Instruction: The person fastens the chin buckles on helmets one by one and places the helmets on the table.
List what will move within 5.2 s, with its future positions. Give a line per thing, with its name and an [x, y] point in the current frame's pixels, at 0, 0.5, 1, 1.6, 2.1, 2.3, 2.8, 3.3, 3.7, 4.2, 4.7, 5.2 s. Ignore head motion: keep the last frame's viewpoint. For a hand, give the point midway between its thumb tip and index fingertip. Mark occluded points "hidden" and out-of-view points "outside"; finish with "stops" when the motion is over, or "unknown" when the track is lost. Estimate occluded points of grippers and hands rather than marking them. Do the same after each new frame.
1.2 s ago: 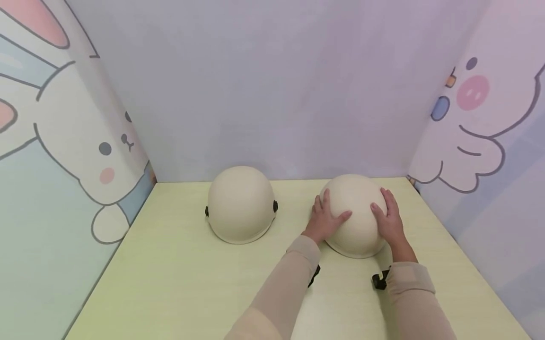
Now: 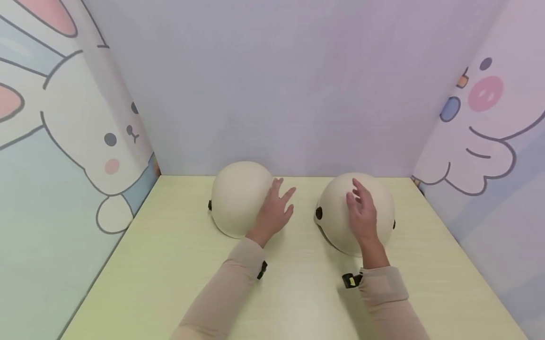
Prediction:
cream helmet with black chin strap: [244, 198] [244, 198] [244, 198] [244, 198] [245, 199] [244, 200] [246, 200] [249, 197] [253, 196] [257, 194] [261, 195] [265, 195]
left hand: [294, 198] [264, 188] [253, 186] [246, 185] [243, 184] [243, 185] [242, 184] [239, 180] [241, 179] [242, 178] [240, 179] [241, 184]
right hand: [354, 187] [315, 192] [296, 199] [282, 204] [279, 203] [279, 203] [279, 200] [282, 193] [285, 186] [289, 180] [289, 174] [290, 168]

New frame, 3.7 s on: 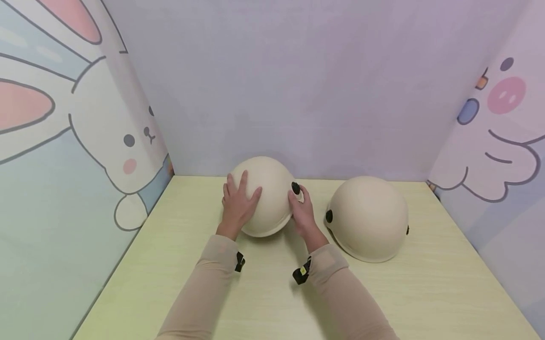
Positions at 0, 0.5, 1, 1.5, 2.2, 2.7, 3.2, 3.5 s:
cream helmet with black chin strap: [263, 196] [267, 195] [270, 196] [275, 196] [277, 198] stops
left hand: [251, 179] [252, 179] [250, 180] [251, 184] [252, 190] [262, 179] [277, 176] [276, 176]
right hand: [294, 187] [299, 181] [299, 176] [300, 170] [297, 167] [303, 166] [294, 169] [292, 169]

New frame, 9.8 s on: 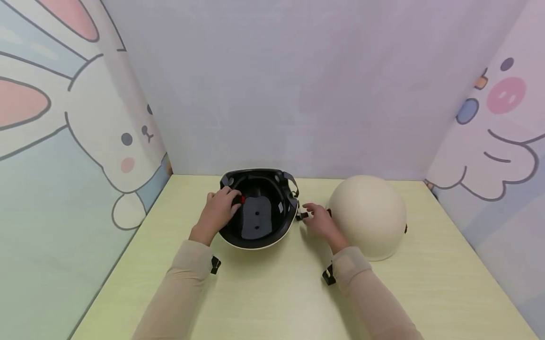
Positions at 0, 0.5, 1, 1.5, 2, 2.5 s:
left hand: [239, 201] [239, 199] [239, 195] [236, 189] stops
right hand: [304, 214] [300, 219] [301, 223] [307, 210] [308, 196] [296, 190]

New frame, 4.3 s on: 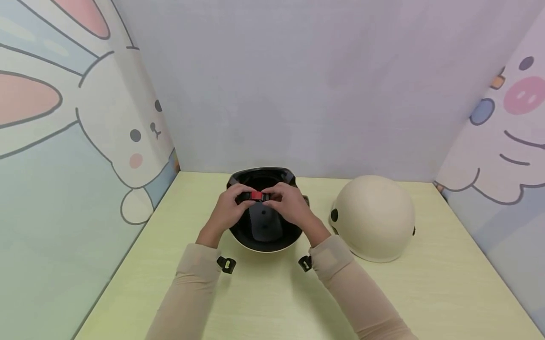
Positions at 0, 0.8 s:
right hand: [261, 200] [275, 196]

